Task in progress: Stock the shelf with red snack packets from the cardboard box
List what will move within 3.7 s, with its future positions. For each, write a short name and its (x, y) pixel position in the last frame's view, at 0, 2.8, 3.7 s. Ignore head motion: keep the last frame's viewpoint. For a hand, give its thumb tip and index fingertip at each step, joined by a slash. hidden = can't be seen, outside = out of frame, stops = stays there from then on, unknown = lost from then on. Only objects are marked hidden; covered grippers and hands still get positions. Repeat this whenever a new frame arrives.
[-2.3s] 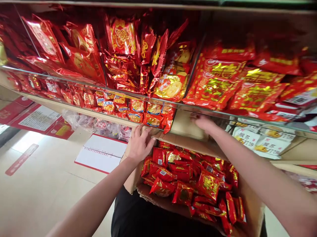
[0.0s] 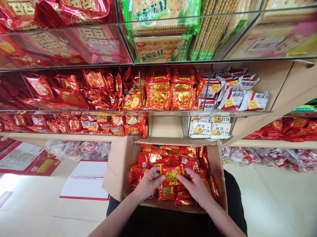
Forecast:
red and gold snack packet: (171, 175) hidden (159, 117)
left hand: (166, 176)/(166, 171) (143, 147)/(135, 134) (161, 169)/(158, 152)
right hand: (179, 174)/(180, 176) (160, 123)/(161, 122) (183, 174)/(188, 154)

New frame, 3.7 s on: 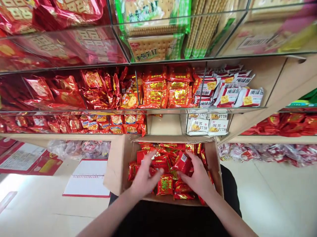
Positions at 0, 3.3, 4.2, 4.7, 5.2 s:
red and gold snack packet: (183, 163) hidden (157, 116) stops
red and gold snack packet: hidden (188, 165) (188, 166) (168, 169) (166, 175)
left hand: (159, 166)/(156, 150) (129, 150)/(120, 139) (136, 154)/(127, 141) (165, 170)/(161, 159) (162, 170)/(163, 170)
right hand: (180, 170)/(185, 151) (158, 117)/(160, 117) (188, 166)/(188, 162) (179, 172)/(176, 161) (172, 173)/(171, 172)

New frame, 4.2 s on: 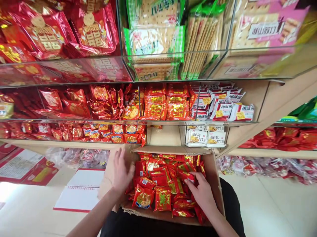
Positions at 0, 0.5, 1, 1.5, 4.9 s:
red and gold snack packet: (187, 177) (167, 180) (165, 187) (170, 188) (157, 127)
left hand: (136, 163)/(127, 150) (164, 181)/(161, 169) (161, 181)/(162, 181) (163, 185)/(163, 181) (132, 148)/(132, 146)
right hand: (188, 178)/(188, 173) (178, 184)/(175, 172) (171, 185)/(170, 183) (175, 181)/(173, 180) unknown

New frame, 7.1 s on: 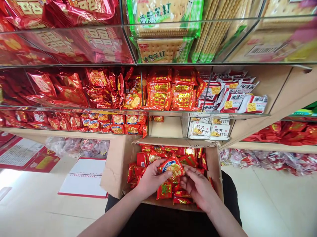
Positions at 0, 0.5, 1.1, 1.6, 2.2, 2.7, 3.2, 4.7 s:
red snack packet with blue label: (172, 168) (172, 180) (169, 181) (168, 177) (177, 173) (174, 175) stops
left hand: (174, 173)/(170, 159) (171, 180)/(171, 172) (167, 171)/(165, 171) (163, 169)/(160, 169) (148, 158)/(148, 153) (148, 159)/(147, 152) (148, 159)/(148, 152) (150, 159)/(152, 154)
right hand: (185, 169)/(183, 166) (176, 173)/(174, 169) (172, 179)/(174, 172) (177, 170)/(176, 173) (184, 168)/(183, 162) (179, 174)/(178, 166) (179, 175)/(178, 167) (197, 167)/(197, 162)

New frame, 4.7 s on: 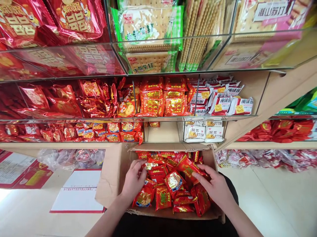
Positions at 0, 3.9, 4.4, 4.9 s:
red and gold snack packet: (190, 169) (154, 126) stops
left hand: (147, 167)/(149, 161) (125, 146)/(122, 141) stops
right hand: (195, 172)/(194, 166) (156, 169)/(145, 182) unknown

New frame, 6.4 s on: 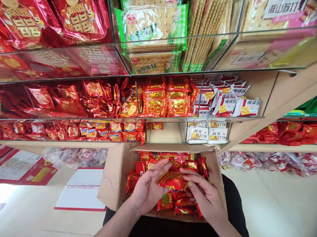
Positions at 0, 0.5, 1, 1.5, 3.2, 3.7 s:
red and gold snack packet: (172, 180) (171, 177) (171, 186) (168, 180) hidden (156, 125)
left hand: (163, 172)/(166, 160) (167, 174)/(162, 159) (170, 182)/(168, 173) (156, 170)/(157, 173) (126, 168)/(117, 157) (128, 166)/(118, 154)
right hand: (189, 184)/(183, 179) (178, 186)/(178, 173) (177, 187)/(177, 174) (172, 185)/(171, 177) (161, 130)/(163, 129) (195, 176)/(194, 176)

